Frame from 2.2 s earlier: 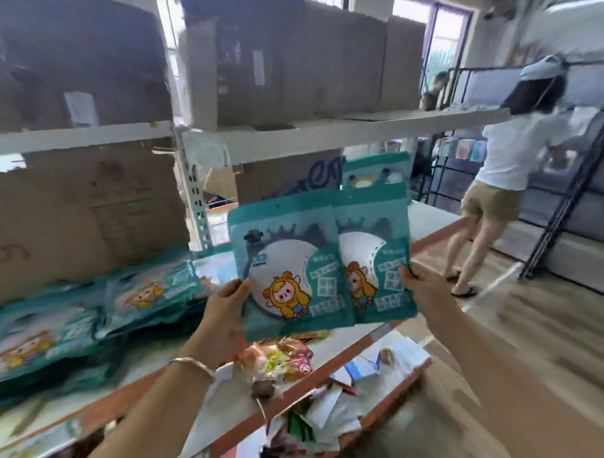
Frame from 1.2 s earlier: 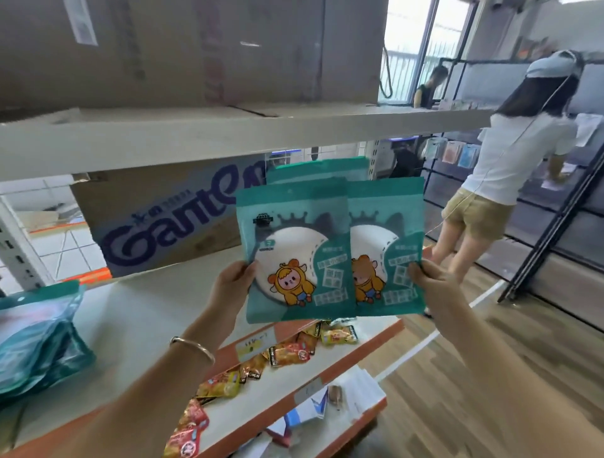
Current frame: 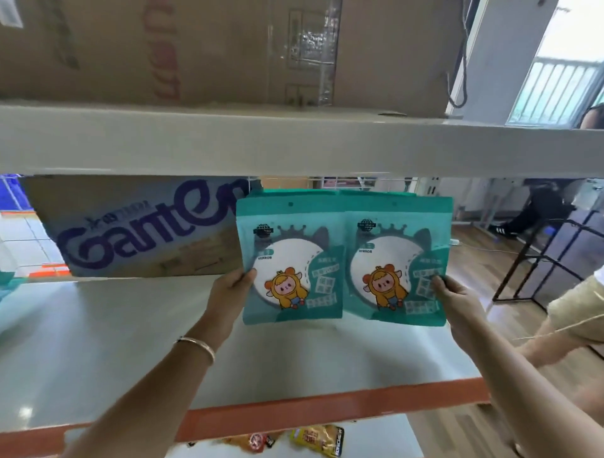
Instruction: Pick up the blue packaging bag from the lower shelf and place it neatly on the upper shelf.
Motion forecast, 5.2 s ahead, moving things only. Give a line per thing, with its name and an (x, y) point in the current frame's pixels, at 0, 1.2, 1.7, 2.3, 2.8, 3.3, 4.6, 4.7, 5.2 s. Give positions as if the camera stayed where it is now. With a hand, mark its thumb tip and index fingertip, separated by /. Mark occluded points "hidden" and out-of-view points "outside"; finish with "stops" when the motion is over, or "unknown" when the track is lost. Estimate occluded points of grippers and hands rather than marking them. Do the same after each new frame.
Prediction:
teal bag with gray mirror: (291, 258) (292, 242) stops
teal bag with gray mirror: (394, 260) (375, 243) stops
left hand: (254, 269)/(259, 273) (282, 270)/(258, 267) (271, 285)/(256, 278) (283, 348)/(272, 319) outside/(187, 422) outside outside outside outside
right hand: (433, 280)/(422, 278) (384, 269)/(397, 263) (401, 283)/(410, 268) (388, 341)/(379, 332) (355, 448)/(354, 390) outside outside outside outside

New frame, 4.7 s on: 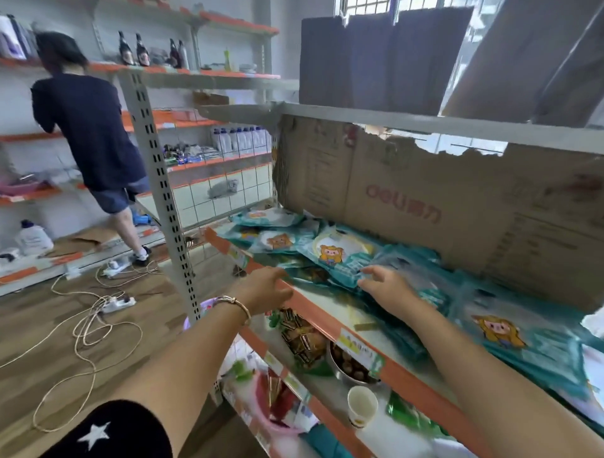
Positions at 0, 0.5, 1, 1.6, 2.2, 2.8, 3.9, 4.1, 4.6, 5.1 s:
teal bag with gray mirror: (283, 239) (283, 239) (281, 238) (277, 256) (272, 262) (259, 260) (517, 353) outside outside hidden
teal bag with yellow mirror: (340, 251) (340, 251) (339, 248) (321, 249) (319, 266) (308, 270) outside hidden hidden hidden
left hand: (292, 290)/(288, 274) (269, 256)/(281, 241) (276, 250)/(285, 237) (257, 280)/(275, 268) (261, 257)/(254, 258) (252, 257)/(242, 255) (475, 336)/(478, 344) outside outside outside
right hand: (355, 277)/(358, 269) (325, 279)/(341, 259) (335, 267)/(338, 256) (316, 264)/(315, 270) (326, 268)/(341, 273) (321, 272)/(339, 278) outside unknown

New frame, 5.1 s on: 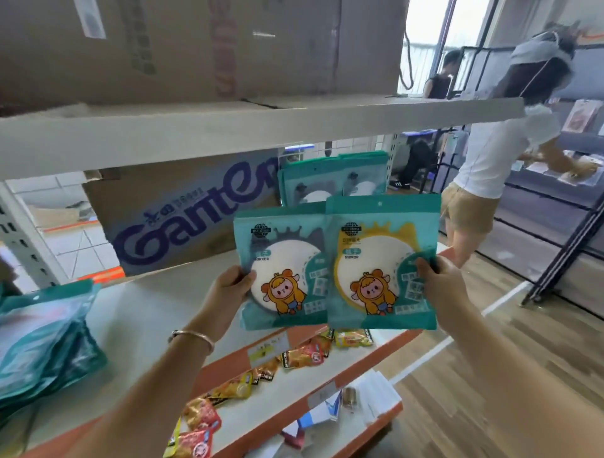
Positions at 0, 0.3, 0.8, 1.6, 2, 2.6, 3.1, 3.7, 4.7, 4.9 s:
teal bag with gray mirror: (284, 267) (325, 250) (330, 228) (319, 204) (321, 202) (322, 203) (322, 203) (322, 203) hidden hidden
teal bag with yellow mirror: (382, 263) (415, 233) (399, 209) (375, 194) (371, 194) (370, 194) (370, 194) (370, 194) hidden hidden
left hand: (255, 276)/(259, 280) (300, 262)/(301, 267) (307, 239)/(310, 241) (304, 215)/(299, 218) (306, 215)/(304, 219) (320, 249)/(305, 246) (358, 300)/(338, 294) (307, 420)/(258, 415) unknown
right hand: (418, 258)/(414, 262) (437, 233)/(432, 237) (416, 208)/(411, 211) (388, 193)/(386, 195) (379, 200)/(382, 197) (384, 232)/(380, 229) (418, 268)/(410, 258) (363, 332)/(353, 332) outside outside

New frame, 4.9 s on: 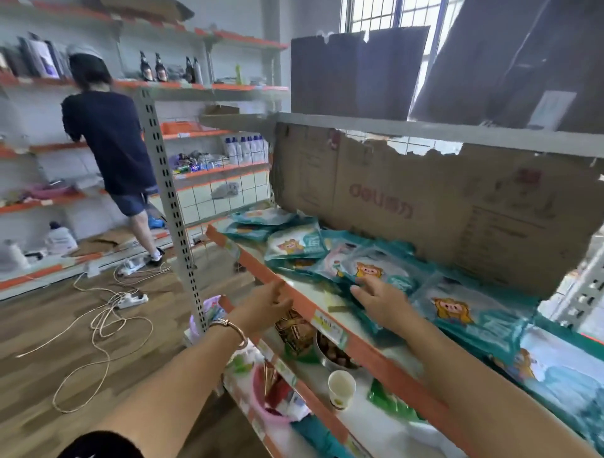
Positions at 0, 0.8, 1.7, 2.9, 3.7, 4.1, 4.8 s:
teal bag with yellow mirror: (295, 242) (292, 238) (281, 243) (274, 241) (250, 248) (250, 231) (460, 352)
teal bag with orange mirror: (335, 259) (335, 259) (341, 257) (312, 269) (285, 285) (291, 276) outside
left hand: (293, 298)/(288, 281) (270, 242)/(268, 246) (267, 240)/(266, 242) (271, 239)/(273, 245) (250, 249)/(253, 254) (252, 225)/(259, 235) (428, 329)/(433, 338)
right hand: (351, 286)/(353, 281) (311, 248)/(319, 244) (314, 273)/(329, 247) (303, 262)/(323, 261) (291, 265)/(306, 273) (309, 261)/(307, 268) outside

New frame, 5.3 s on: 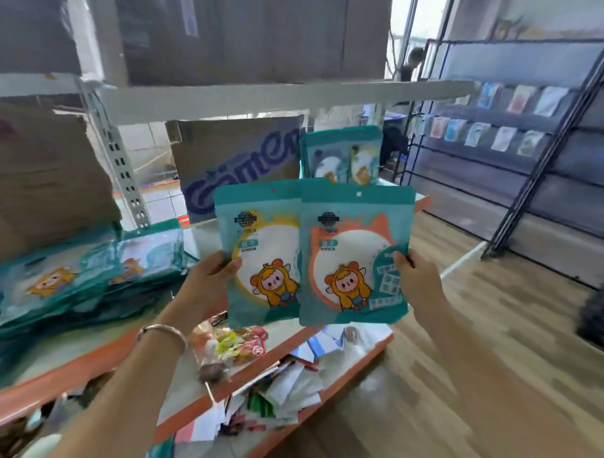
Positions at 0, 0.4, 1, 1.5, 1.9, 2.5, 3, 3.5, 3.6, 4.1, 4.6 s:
teal bag with yellow mirror: (264, 254) (308, 219) (341, 198) (348, 189) (335, 178) (324, 176) (332, 174) (328, 171) stops
teal bag with orange mirror: (355, 254) (381, 211) (407, 177) (408, 167) (388, 162) (373, 160) stops
left hand: (245, 259)/(247, 264) (292, 221)/(293, 226) (331, 200)/(331, 205) (343, 192)/(345, 195) (332, 179)/(330, 182) (326, 176)/(314, 181) (358, 193)/(351, 189) (357, 194)/(349, 189) (358, 194)/(350, 189) (367, 200)/(355, 195) (372, 215)/(366, 217)
right hand: (395, 254)/(389, 263) (413, 212)/(405, 214) (427, 181)/(421, 184) (420, 170)/(415, 171) (399, 165)/(394, 167) (380, 164)/(381, 163) (373, 188)/(370, 189) (375, 188)/(367, 186) (375, 189)/(367, 185) (381, 192)/(373, 191) (400, 206)/(389, 207)

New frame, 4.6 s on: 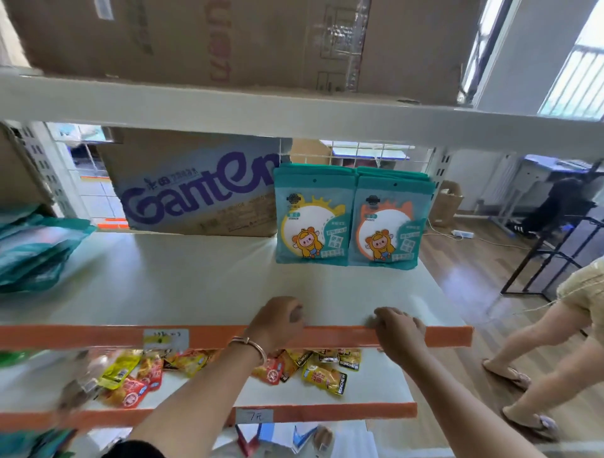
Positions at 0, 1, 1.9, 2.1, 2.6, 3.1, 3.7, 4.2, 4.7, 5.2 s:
left hand: (301, 318)/(300, 315) outside outside outside outside outside outside outside outside outside
right hand: (384, 323)/(371, 314) outside/(16, 402) outside outside outside outside outside outside outside outside

